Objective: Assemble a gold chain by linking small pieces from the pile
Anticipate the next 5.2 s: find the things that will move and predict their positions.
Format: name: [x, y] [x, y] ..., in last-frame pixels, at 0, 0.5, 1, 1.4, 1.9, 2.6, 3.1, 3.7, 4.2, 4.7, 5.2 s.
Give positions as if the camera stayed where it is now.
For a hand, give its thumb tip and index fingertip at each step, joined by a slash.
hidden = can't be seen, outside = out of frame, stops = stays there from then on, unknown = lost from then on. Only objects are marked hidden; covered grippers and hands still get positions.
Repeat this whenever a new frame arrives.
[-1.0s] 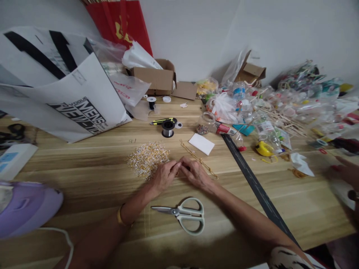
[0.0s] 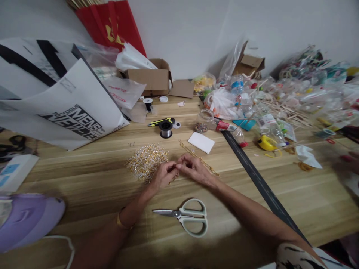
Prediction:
scissors with pale handles: [183, 215] [183, 215] [183, 215] [183, 215] [183, 215] [183, 215] [183, 215] [182, 216] [200, 212] [196, 189] [194, 186]
gold beaded chain: [173, 178] [174, 178] [171, 179] [171, 179] [171, 180] [170, 180] [167, 181] [166, 179] stops
left hand: [180, 169]/[179, 174] [181, 168]/[180, 171] [182, 169]/[180, 169] [181, 168]/[179, 170] [182, 169]/[179, 172] [181, 169]/[179, 171] [179, 168]/[177, 172] [177, 164]/[175, 168] [176, 163]/[174, 166] stops
right hand: [178, 166]/[179, 167] [183, 163]/[183, 167] [184, 159]/[185, 165] [183, 160]/[184, 166] [182, 161]/[185, 166] [183, 160]/[185, 164] [192, 164]/[190, 157] [198, 219]/[180, 206] [212, 234]/[195, 213] [198, 205]/[188, 185] [190, 196]/[187, 185]

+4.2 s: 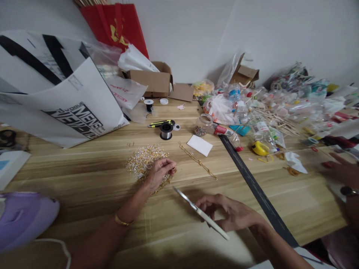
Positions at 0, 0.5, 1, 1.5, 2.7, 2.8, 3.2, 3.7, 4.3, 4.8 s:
scissors with pale handles: [200, 212] [197, 190] [195, 187] [186, 181] [187, 181] [188, 180] [189, 179] [188, 178] [189, 178] [196, 182]
right hand: [212, 233]/[196, 213] [200, 204]/[189, 185] [192, 197]/[188, 186] [186, 194]/[182, 178] [189, 187]/[184, 180] [190, 187]/[185, 179] [191, 187]/[187, 176] [190, 185]/[187, 176] [191, 185]/[187, 177] [197, 188]/[191, 179]

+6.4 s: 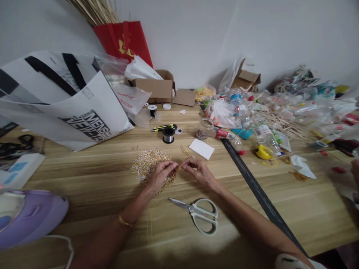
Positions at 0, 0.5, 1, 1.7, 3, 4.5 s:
gold beaded chain: [172, 178] [179, 176] [182, 172] [190, 166] [194, 165] [199, 163]
left hand: [178, 164]/[179, 169] [183, 172]/[184, 177] [182, 180]/[183, 181] [181, 181]/[184, 182] [183, 182]/[181, 186] [184, 183]/[181, 183]
right hand: [183, 167]/[182, 168] [190, 162]/[186, 163] [201, 154]/[197, 155] [219, 142]/[216, 141] [227, 137]/[223, 135] [228, 137]/[226, 135]

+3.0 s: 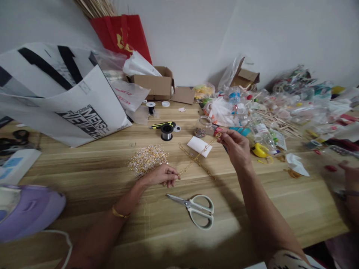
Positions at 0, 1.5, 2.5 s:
gold beaded chain: [192, 161] [196, 160] [202, 161]
left hand: [181, 178]/[179, 183] [181, 179]/[179, 180] [189, 189]/[187, 189]

